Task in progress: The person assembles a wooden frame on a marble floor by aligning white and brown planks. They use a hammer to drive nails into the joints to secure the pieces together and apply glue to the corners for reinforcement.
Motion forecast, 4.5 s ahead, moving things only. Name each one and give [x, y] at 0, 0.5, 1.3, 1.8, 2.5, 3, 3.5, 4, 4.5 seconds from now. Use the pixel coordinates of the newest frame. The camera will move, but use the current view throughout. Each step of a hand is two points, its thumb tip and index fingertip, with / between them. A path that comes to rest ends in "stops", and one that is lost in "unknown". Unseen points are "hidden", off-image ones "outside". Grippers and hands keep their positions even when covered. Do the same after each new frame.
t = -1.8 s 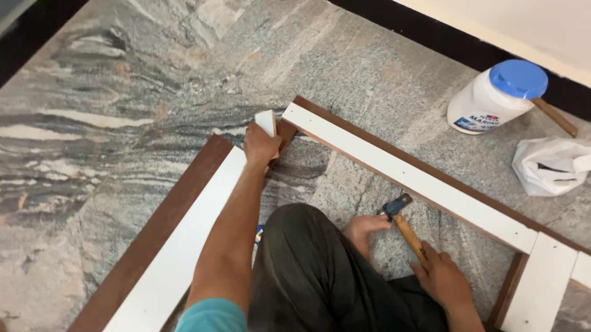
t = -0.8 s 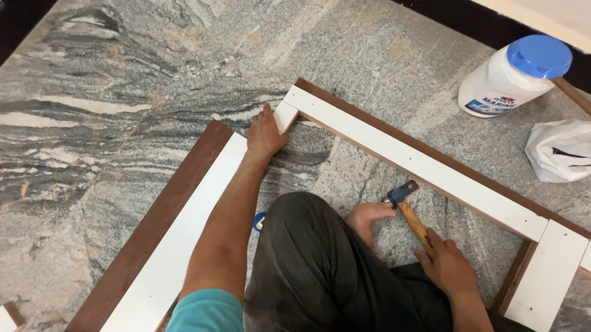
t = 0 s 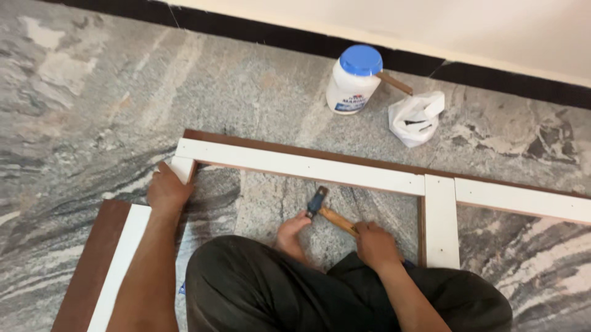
hammer with wooden handle: [347, 224] [343, 220] [308, 184] [168, 198] [187, 205] [204, 193] [306, 183] [315, 208] [315, 208]
short white and brown wood piece: [180, 176] [99, 214] [100, 264] [94, 264] [99, 266] [100, 262] [122, 248] [115, 267] [126, 253]
blue jar lid: [361, 60] [361, 60] [361, 60] [361, 60] [361, 60] [361, 60] [361, 60] [361, 60] [377, 39]
left hand: [195, 182]/[160, 164] [122, 215]/[76, 209] [120, 261]/[74, 267] [115, 264]/[72, 269] [118, 265]/[76, 269] [122, 263]/[81, 266] [140, 251]/[104, 249] [141, 241]/[104, 240] [121, 245]/[80, 251]
right hand: [358, 239]/[357, 228] [348, 241]/[354, 221] [314, 204]/[313, 185] [179, 207]/[167, 191] [194, 210]/[183, 193] [214, 201]/[204, 184] [304, 193]/[299, 177] [308, 180]/[313, 165] [367, 56]/[385, 14]

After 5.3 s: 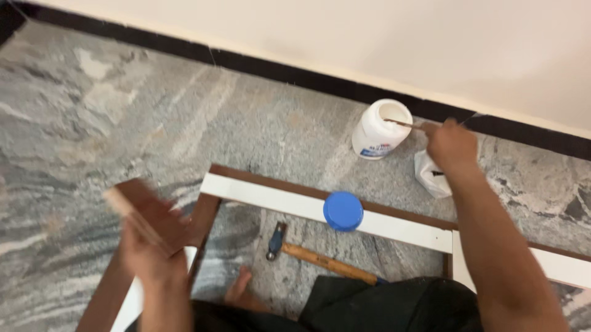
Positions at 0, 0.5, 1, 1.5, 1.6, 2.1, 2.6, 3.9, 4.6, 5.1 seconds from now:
short white and brown wood piece: [148, 217] [230, 193] [240, 199] [241, 193] [244, 191] [252, 195] [246, 188] [266, 187] [252, 194] [251, 193]
wooden glue stick: [413, 126] [400, 117] [402, 119] [433, 142] [433, 150] [295, 179] [290, 216] [300, 223] [310, 177] [294, 226]
left hand: [124, 220]/[146, 199] [214, 193]/[231, 180] [222, 196]/[237, 184] [226, 192]/[244, 181] [229, 190]/[248, 181] [234, 191]/[258, 184] [227, 188]/[249, 180] [249, 183]/[270, 180] [238, 188]/[261, 187] [235, 186]/[261, 184]
right hand: [432, 133]/[424, 127] [413, 118]/[410, 118] [412, 119]/[407, 115] [449, 150]/[445, 157] [449, 158]/[444, 166] [322, 198]/[316, 188] [319, 236]/[310, 224] [326, 240]/[314, 228] [334, 207]/[325, 194] [319, 237]/[306, 227]

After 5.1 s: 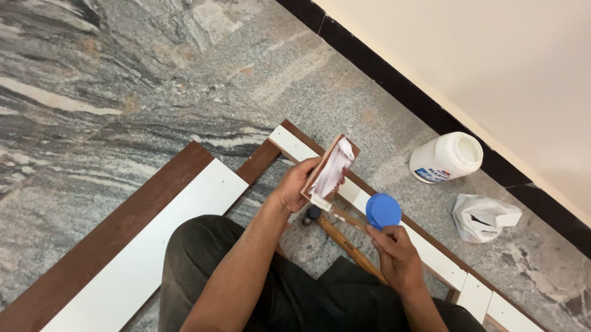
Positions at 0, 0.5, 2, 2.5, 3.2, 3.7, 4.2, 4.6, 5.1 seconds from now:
hammer with wooden handle: [351, 251] [351, 251] [351, 251] [351, 251] [351, 251] [347, 248] [344, 244] [346, 245] [342, 241]
short white and brown wood piece: [331, 171] [310, 150] [276, 146] [283, 108] [272, 146] [269, 121] [274, 145] [278, 153] [276, 155]
wooden glue stick: [349, 219] hidden [479, 186] stops
left hand: [321, 157]/[342, 167] [295, 144]/[317, 142] [281, 159]/[267, 141] [285, 127]/[270, 101] [270, 161]/[257, 139] [276, 133]/[259, 114] [277, 159]/[265, 142] [276, 167]/[264, 147] [275, 170]/[264, 148]
right hand: [373, 240]/[370, 225] [478, 222]/[473, 213] [495, 253]/[488, 244] unknown

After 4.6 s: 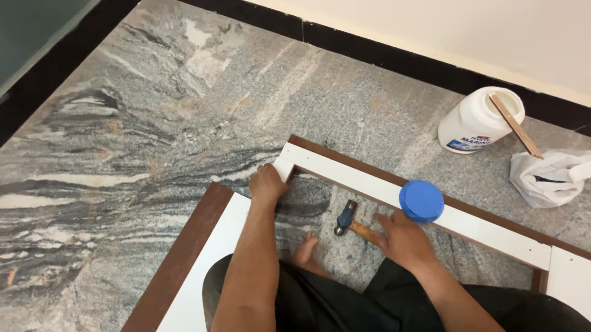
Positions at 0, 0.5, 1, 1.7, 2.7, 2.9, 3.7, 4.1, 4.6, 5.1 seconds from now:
hammer with wooden handle: [380, 240] [375, 238] [375, 239] [378, 242] [381, 248] [381, 247] [379, 242] [396, 228] [341, 171] [341, 168]
left hand: [284, 185]/[268, 171] [285, 189]/[269, 172] [287, 189]/[269, 172] [289, 189]/[271, 172] [273, 216]/[256, 180] [272, 216]/[255, 180] [254, 241]/[216, 193] [266, 229]/[230, 194] stops
right hand: [375, 234]/[377, 215] [367, 243]/[366, 223] [365, 245]/[364, 223] [366, 247]/[364, 224] [364, 252]/[364, 227] [364, 252]/[364, 227] [375, 244]/[378, 236] [351, 228]/[356, 213] [310, 212]/[311, 201] [306, 206]/[307, 194]

